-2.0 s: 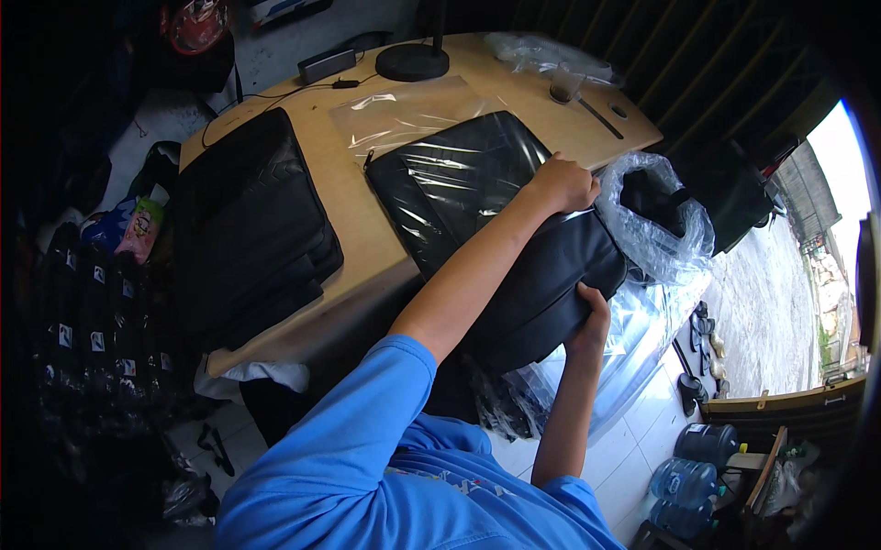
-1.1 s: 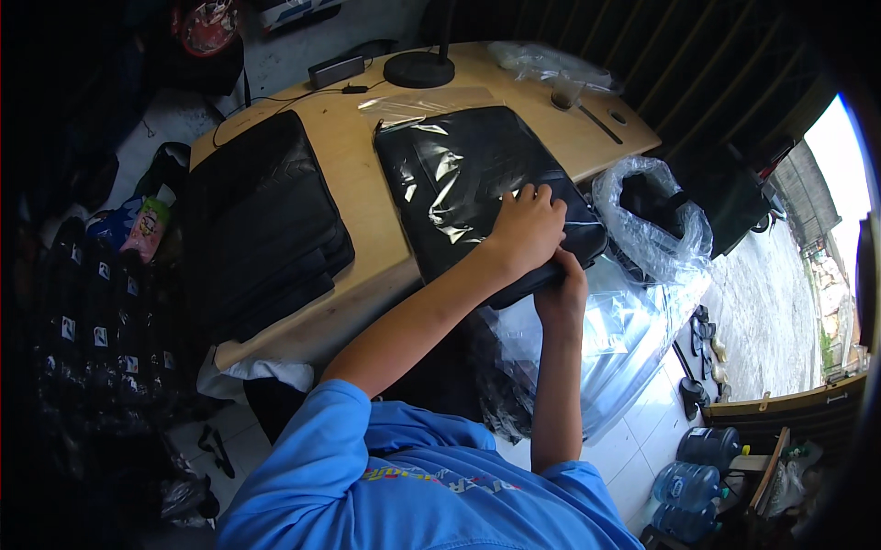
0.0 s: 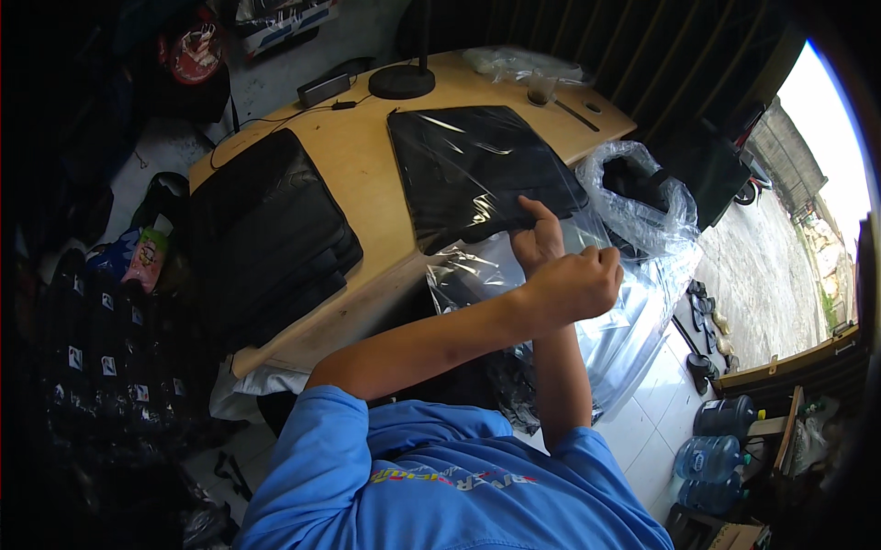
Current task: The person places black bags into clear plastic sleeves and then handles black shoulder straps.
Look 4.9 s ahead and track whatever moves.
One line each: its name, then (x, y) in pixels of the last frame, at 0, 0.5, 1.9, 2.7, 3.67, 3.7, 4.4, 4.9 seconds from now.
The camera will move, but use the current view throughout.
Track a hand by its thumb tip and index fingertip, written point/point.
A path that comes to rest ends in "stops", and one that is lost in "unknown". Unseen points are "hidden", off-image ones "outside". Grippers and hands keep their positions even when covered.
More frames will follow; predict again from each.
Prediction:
black laptop bag: (479, 172) (478, 164) (478, 191) (476, 194) (479, 184) (476, 183) (478, 187) (457, 174)
clear plastic sleeve: (485, 206) (483, 207) (486, 199) (483, 205) (487, 196) (485, 195) (487, 200) (466, 192)
left hand: (602, 275)/(599, 265) (526, 181)/(519, 177) (377, 115)/(376, 115) (364, 132)/(365, 123) (361, 109)/(369, 105) (361, 108)/(370, 104) (371, 127)/(373, 124) (539, 279)/(562, 231)
right hand: (523, 202)/(520, 196) (541, 217)/(534, 209) (560, 214)/(549, 214) (562, 211)/(551, 210) (572, 218)/(564, 214) (571, 216)/(563, 213) (569, 220)/(554, 224) (522, 213)/(512, 208)

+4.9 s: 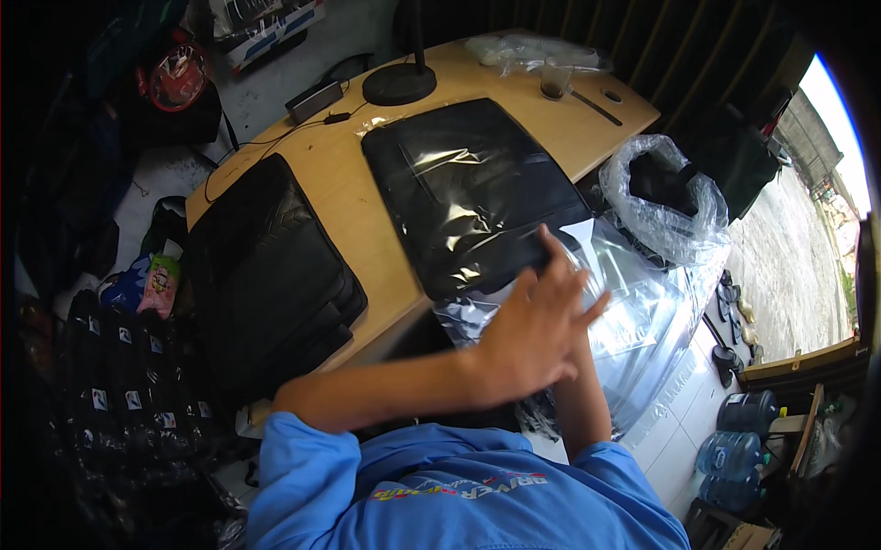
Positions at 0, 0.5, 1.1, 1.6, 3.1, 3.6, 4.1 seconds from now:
black laptop bag: (468, 192) (454, 194) (441, 192) (445, 198) (526, 148) (208, 505) outside
clear plastic sleeve: (479, 213) (462, 228) (459, 230) (456, 242) (530, 158) (223, 498) outside
left hand: (560, 318)/(586, 267) (488, 303)/(498, 297) (434, 310)/(452, 289) (394, 350)/(413, 330) (415, 329)/(412, 281) outside outside
right hand: (542, 235)/(531, 228) (478, 223)/(469, 222) (473, 205)/(466, 201) (485, 260)/(476, 252) (696, 179)/(688, 140) (202, 293)/(202, 277) (307, 223)/(293, 213)

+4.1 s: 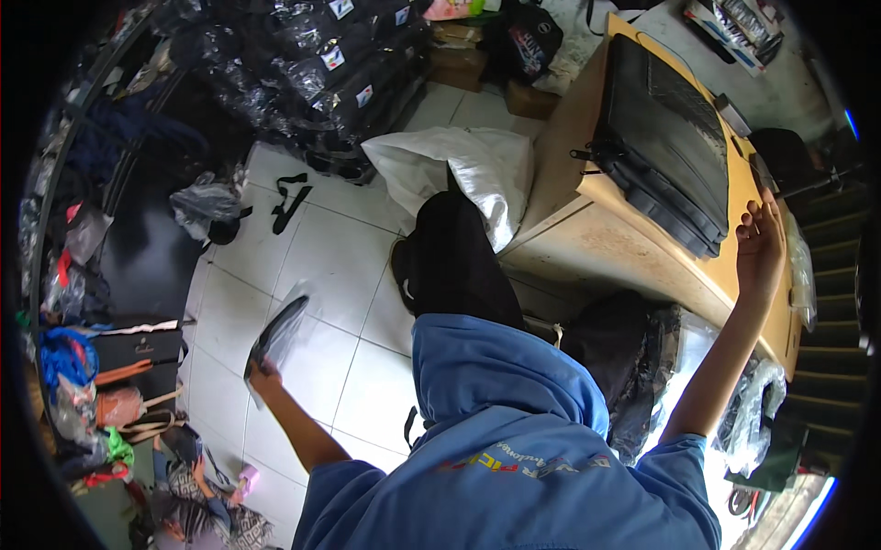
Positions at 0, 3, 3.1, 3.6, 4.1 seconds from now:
black shoulder strap: hidden (830, 232) (821, 193) (788, 228) (788, 249)
left hand: (243, 355)/(246, 351) (696, 328)/(704, 334) (700, 333)/(707, 337) (702, 334)/(707, 338) (746, 279)/(750, 275)

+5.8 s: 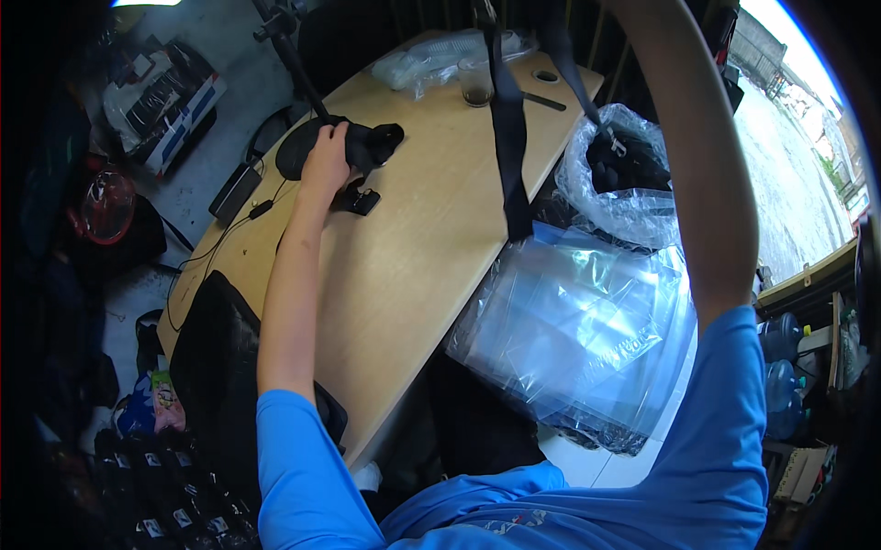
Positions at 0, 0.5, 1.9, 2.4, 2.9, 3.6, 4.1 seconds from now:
black shoulder strap: (358, 154) (326, 197) stops
black shoulder strap: (509, 96) (311, 50) (431, 178) stops
black shoulder strap: hidden hidden (629, 75) (560, 17) (268, 53) (349, 154) (337, 157)
left hand: (334, 157)/(337, 127) (362, 63)/(309, 33) (417, 146)/(404, 96) outside/(579, 2) (275, 47)/(271, 43) (315, 172)/(330, 129) (261, 309)/(268, 250)

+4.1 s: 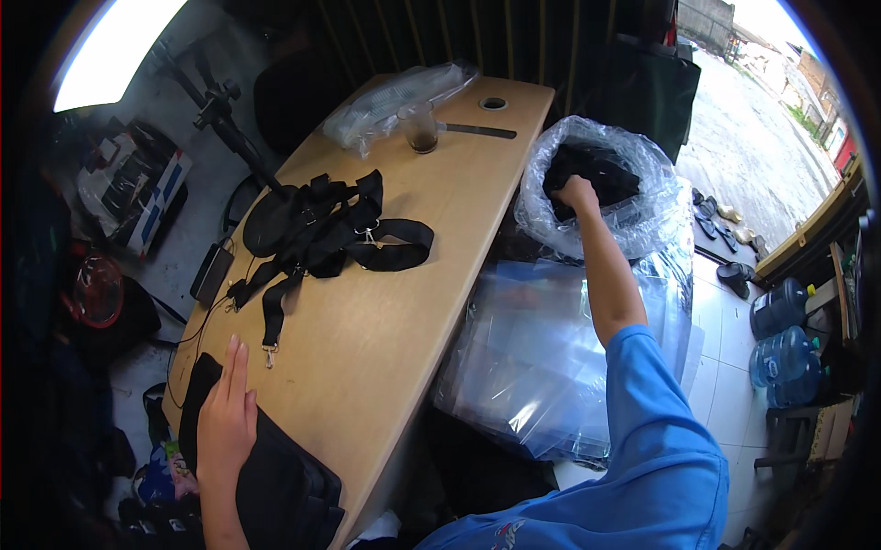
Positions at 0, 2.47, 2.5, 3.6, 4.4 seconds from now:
black quilted laptop bag: (268, 467) (268, 467) (268, 467) (246, 471) (259, 480)
black shoulder strap: (571, 186) (339, 198) (330, 212) (317, 244) (317, 244)
left hand: (246, 391)/(240, 338) outside/(272, 536) outside/(274, 535) outside/(268, 542) (333, 535)/(321, 533)
right hand: (562, 185)/(573, 179) (324, 179)/(311, 155) (319, 201)/(305, 179) (304, 529)/(298, 528) (347, 469)/(339, 466)

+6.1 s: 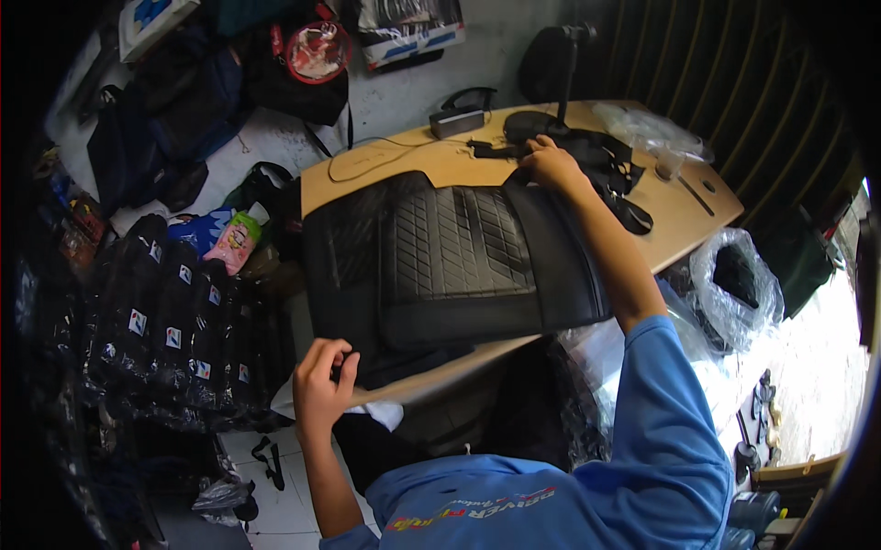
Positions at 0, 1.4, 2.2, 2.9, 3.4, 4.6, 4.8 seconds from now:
black shoulder strap: (537, 162) outside (197, 267) (227, 387) (265, 336) (381, 334) (465, 315)
left hand: (350, 353)/(344, 350) (422, 5)/(434, 14) unknown

